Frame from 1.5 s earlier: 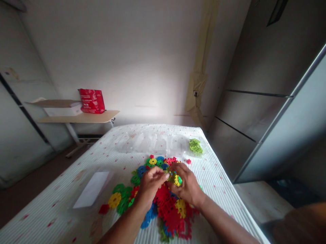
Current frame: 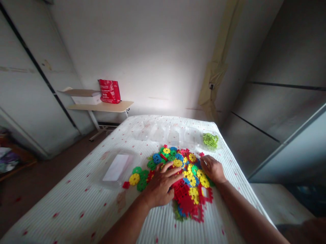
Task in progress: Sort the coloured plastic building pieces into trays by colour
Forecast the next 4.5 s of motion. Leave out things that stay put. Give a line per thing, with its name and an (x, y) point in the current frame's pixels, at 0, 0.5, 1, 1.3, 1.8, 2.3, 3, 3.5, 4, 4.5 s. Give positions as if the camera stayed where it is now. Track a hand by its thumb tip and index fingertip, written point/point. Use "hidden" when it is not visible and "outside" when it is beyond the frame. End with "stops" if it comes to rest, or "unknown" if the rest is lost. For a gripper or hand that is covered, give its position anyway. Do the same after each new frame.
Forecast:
red square frame piece: (205, 195) (205, 195) (205, 195) (205, 194) (202, 181) (166, 164) stops
red toothed building piece: hidden hidden (165, 165) (157, 160) (157, 161) (152, 158) (156, 161) (157, 160) stops
left hand: (169, 189)/(186, 176) (171, 180)/(181, 172) (162, 167)/(168, 159) (158, 161)/(160, 155) (157, 163)/(160, 157) (156, 160)/(156, 156) (154, 159)/(158, 157) (160, 164)/(158, 156) stops
right hand: (202, 161)/(200, 163) (202, 161)/(200, 162) (210, 187)/(209, 186) (209, 199)/(203, 189) (206, 187)/(200, 176) (167, 172)/(163, 160) (167, 168)/(166, 154) (164, 169)/(163, 155) stops

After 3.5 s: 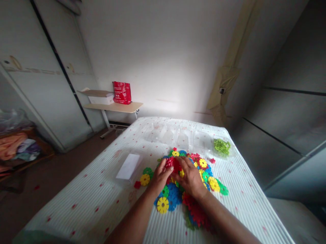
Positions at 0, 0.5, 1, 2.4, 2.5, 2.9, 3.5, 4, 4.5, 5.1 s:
red square frame piece: (175, 165) (176, 166) (175, 166) (152, 129) (154, 133) (160, 132) stops
red toothed building piece: (169, 163) (170, 163) (171, 164) (152, 128) (154, 133) (154, 135) (154, 135) (154, 135) (154, 135) hidden
red square window piece: hidden hidden hidden (165, 176) (165, 176) (165, 176) (165, 176) (164, 177) (165, 176) (155, 130)
left hand: (171, 166)/(168, 158) (170, 168)/(167, 160) (170, 168)/(167, 160) (151, 128)/(149, 126) (152, 128)/(150, 127) (159, 145)/(162, 143) (163, 173)/(170, 162) (160, 172)/(166, 168) (163, 183)/(167, 173) (158, 128)/(155, 125)
right hand: (175, 172)/(174, 158) (176, 173)/(174, 158) (176, 173)/(174, 158) (187, 164)/(184, 159) (190, 163)/(185, 158) (215, 152)/(212, 150) (222, 168)/(218, 167) stops

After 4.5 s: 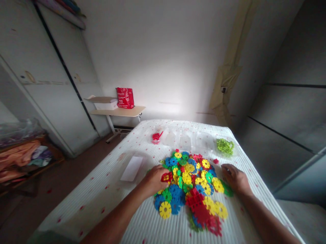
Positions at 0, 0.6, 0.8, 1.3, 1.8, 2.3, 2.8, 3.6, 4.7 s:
red square window piece: (167, 178) (156, 132) (157, 136) (157, 136) (157, 136) (157, 136) (157, 136) hidden hidden
bunch of red square pieces: (197, 205) (197, 205) (197, 205) (197, 205) (202, 204) (194, 185) (160, 148) (159, 135) (157, 135)
left hand: (166, 184)/(170, 175) (159, 130)/(156, 127) (162, 133)/(159, 131) (195, 224)/(204, 201) (204, 227)/(209, 202) (191, 185)/(197, 183) (161, 148)/(158, 149) (158, 131)/(157, 130) (168, 179)/(171, 172)
right hand: (224, 169)/(221, 169) (224, 169)/(221, 169) (224, 169)/(221, 169) (223, 169)/(220, 169) (223, 168)/(220, 169) (223, 169)/(220, 169) (223, 169)/(220, 170) (223, 169)/(220, 169) (216, 185)/(216, 180)

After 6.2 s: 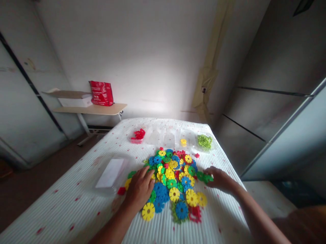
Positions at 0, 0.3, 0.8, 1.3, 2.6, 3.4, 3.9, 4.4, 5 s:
green flower disc: (208, 178) (202, 177) (201, 176) (194, 170) (165, 138) stops
left hand: (151, 178)/(154, 171) (151, 178)/(154, 171) (151, 178)/(154, 171) (151, 178)/(154, 171) (151, 179)/(154, 171) (145, 171)/(152, 167) (149, 158)/(152, 155) (154, 166)/(157, 165) (154, 173)/(157, 166)
right hand: (209, 182)/(205, 177) (208, 178)/(203, 178) (203, 179)/(201, 176) (197, 174)/(189, 167) (177, 139)/(175, 138) (192, 160)/(191, 162) stops

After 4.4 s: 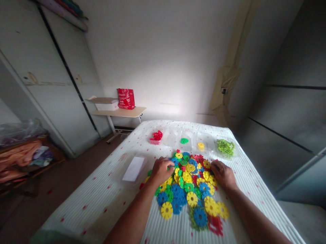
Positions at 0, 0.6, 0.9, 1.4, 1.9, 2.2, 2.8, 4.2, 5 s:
green flower disc: hidden hidden (169, 164) (173, 168) (175, 172) (173, 170) (178, 172) (169, 137) (171, 141)
left hand: (172, 167)/(174, 166) (172, 174)/(175, 168) (168, 166)/(173, 162) (170, 172)/(178, 163) (171, 176)/(177, 170) (171, 173)/(174, 169) (178, 174)/(183, 169) (171, 138)/(170, 134) (166, 173)/(171, 171)
right hand: (212, 165)/(211, 168) (212, 166)/(211, 169) (212, 166)/(211, 168) (212, 166)/(211, 168) (212, 166)/(211, 169) (212, 166)/(211, 169) (212, 166)/(211, 168) (211, 166)/(210, 169) (210, 166)/(210, 161)

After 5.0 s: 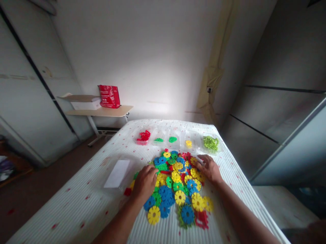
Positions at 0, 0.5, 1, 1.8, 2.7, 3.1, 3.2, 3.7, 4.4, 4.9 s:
red notched building piece: hidden hidden hidden hidden hidden hidden hidden (169, 169) (168, 167) (146, 135)
left hand: (153, 174)/(159, 171) (154, 174)/(159, 172) (154, 174)/(159, 172) (129, 187)/(141, 181) (159, 171)/(165, 170) (165, 171)/(167, 174) (165, 170)/(168, 173) (165, 170)/(171, 168) (167, 169)/(170, 166) (145, 138)/(146, 136)
right hand: (197, 163)/(197, 158) (194, 164)/(192, 153) (190, 168)/(190, 154) (197, 163)/(194, 161) (196, 163)/(193, 163) stops

